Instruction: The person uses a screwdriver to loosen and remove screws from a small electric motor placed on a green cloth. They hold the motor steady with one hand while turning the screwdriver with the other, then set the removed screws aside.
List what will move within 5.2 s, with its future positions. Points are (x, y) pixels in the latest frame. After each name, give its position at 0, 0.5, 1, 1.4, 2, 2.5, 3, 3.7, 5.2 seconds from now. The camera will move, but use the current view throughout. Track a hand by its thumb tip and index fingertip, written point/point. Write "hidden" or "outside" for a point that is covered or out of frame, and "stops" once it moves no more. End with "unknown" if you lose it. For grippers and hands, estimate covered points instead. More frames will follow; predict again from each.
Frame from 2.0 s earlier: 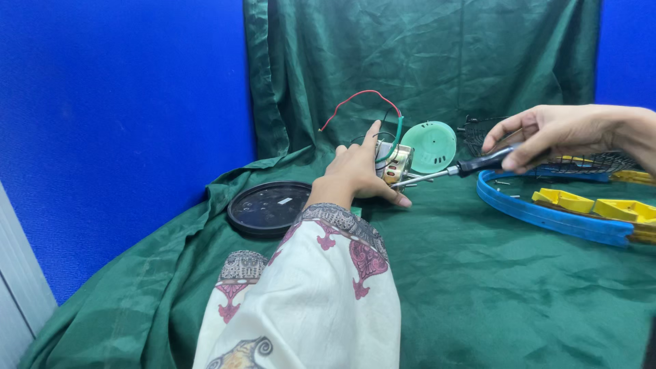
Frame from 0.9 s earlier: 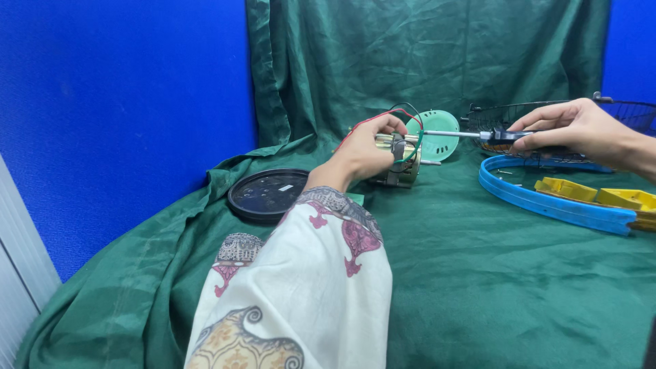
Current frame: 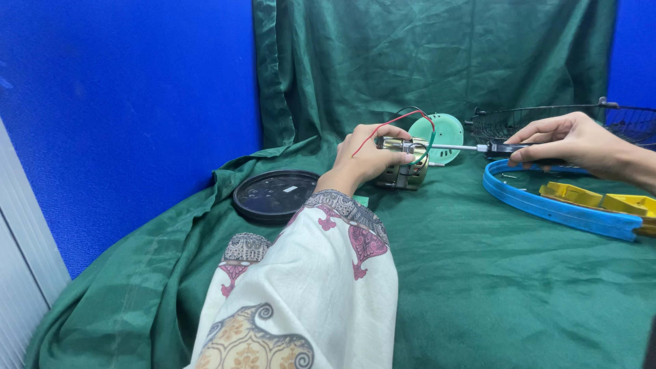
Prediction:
black-handled screwdriver: (490, 149) (489, 153) (486, 152) (492, 143) (487, 144) (472, 149) (473, 146) (476, 138) (484, 127)
small metal electric motor with wires: (404, 164) (404, 164) (401, 164) (400, 163) (396, 163) stops
left hand: (410, 161)/(405, 140) (409, 161)/(407, 140) (412, 156)/(405, 138) (403, 145)/(401, 132) (390, 142)/(399, 134) (376, 143)/(387, 133) (375, 145)/(386, 134) (376, 144)/(387, 133) (386, 138)/(389, 131)
right hand: (523, 156)/(511, 148) (520, 159)/(509, 153) (515, 168)/(510, 147) (523, 156)/(513, 139) (519, 156)/(510, 144) (503, 161)/(495, 149) (500, 149)/(496, 156) (507, 155)/(500, 132) (510, 115)/(501, 127)

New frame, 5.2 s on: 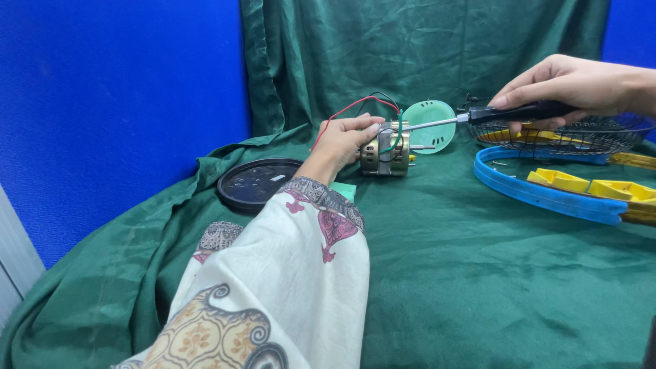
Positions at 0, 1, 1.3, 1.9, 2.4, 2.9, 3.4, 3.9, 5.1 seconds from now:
black-handled screwdriver: (474, 117) (464, 126) (466, 131) (467, 141) (462, 125) (477, 143) (475, 141) (472, 150) (474, 145)
left hand: (375, 129)/(378, 122) (379, 131)/(379, 117) (378, 135)/(378, 124) (384, 141)/(382, 122) (385, 144)/(383, 126) (393, 141)/(384, 123) (382, 133)/(379, 128) stops
right hand: (499, 103)/(491, 116) (484, 139)/(487, 115) (486, 145)/(486, 121) (488, 130)/(477, 157) (480, 140)/(473, 116) (487, 149)/(487, 148) (482, 156)/(480, 145) (473, 156)/(483, 168) (481, 165)/(478, 142)

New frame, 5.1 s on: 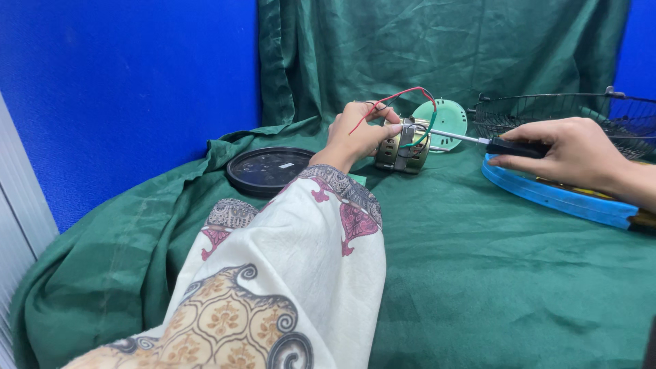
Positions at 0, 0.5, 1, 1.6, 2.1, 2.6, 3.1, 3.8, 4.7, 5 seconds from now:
black-handled screwdriver: (492, 145) (495, 139) (497, 130) (491, 123) (485, 139) (483, 131) (485, 136) (485, 136) stops
right hand: (498, 165)/(496, 142) (524, 157)/(512, 140) (553, 112)/(543, 112) (559, 104)/(541, 120) (542, 127)/(514, 133) (544, 104)/(506, 113) (549, 106)/(502, 131) (549, 114)/(518, 130) (544, 127)/(534, 115) (541, 122)/(518, 124)

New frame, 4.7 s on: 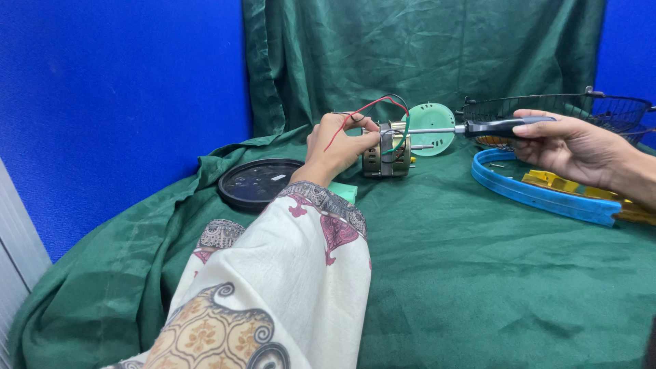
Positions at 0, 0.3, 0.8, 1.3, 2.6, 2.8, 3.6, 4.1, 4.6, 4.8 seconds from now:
left hand: (376, 139)/(372, 134) (377, 138)/(372, 134) (376, 141)/(371, 132) (376, 139)/(373, 134) (395, 149)/(382, 130) (391, 149)/(379, 136) (380, 142)/(377, 136) stops
right hand: (525, 127)/(516, 116) (521, 122)/(501, 125) (530, 145)/(511, 132) (527, 130)/(515, 117) (541, 112)/(521, 127) (539, 99)/(502, 128) (534, 125)/(517, 127) (532, 118)/(511, 125) (534, 120)/(524, 109) (535, 109)/(524, 104)

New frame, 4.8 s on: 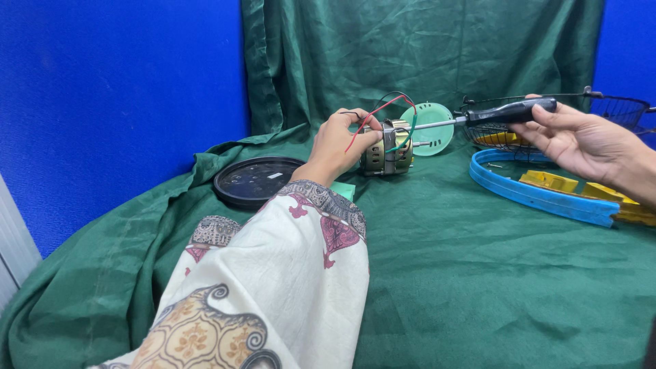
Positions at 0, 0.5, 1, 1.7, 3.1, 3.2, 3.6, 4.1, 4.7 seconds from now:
right hand: (536, 108)/(525, 102) (527, 112)/(512, 112) (532, 112)/(522, 107) (552, 100)/(543, 107) (547, 96)/(546, 96) (549, 105)/(553, 100) (549, 111)/(553, 105) (549, 110)/(553, 104) (552, 104)/(556, 100)

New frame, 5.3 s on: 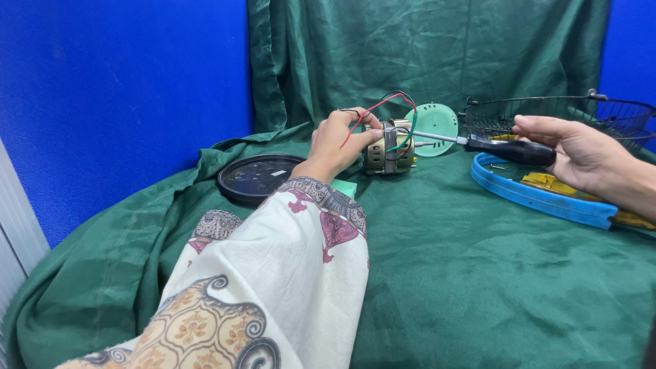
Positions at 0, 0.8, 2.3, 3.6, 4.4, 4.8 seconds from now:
black-handled screwdriver: (470, 142) (470, 130) (465, 118) (466, 114) (467, 120) (466, 124)
right hand: (524, 118)/(516, 121) (521, 115)/(509, 126) (526, 104)/(526, 99) (548, 95)/(543, 102) (546, 99)/(543, 100) (538, 103)/(542, 109)

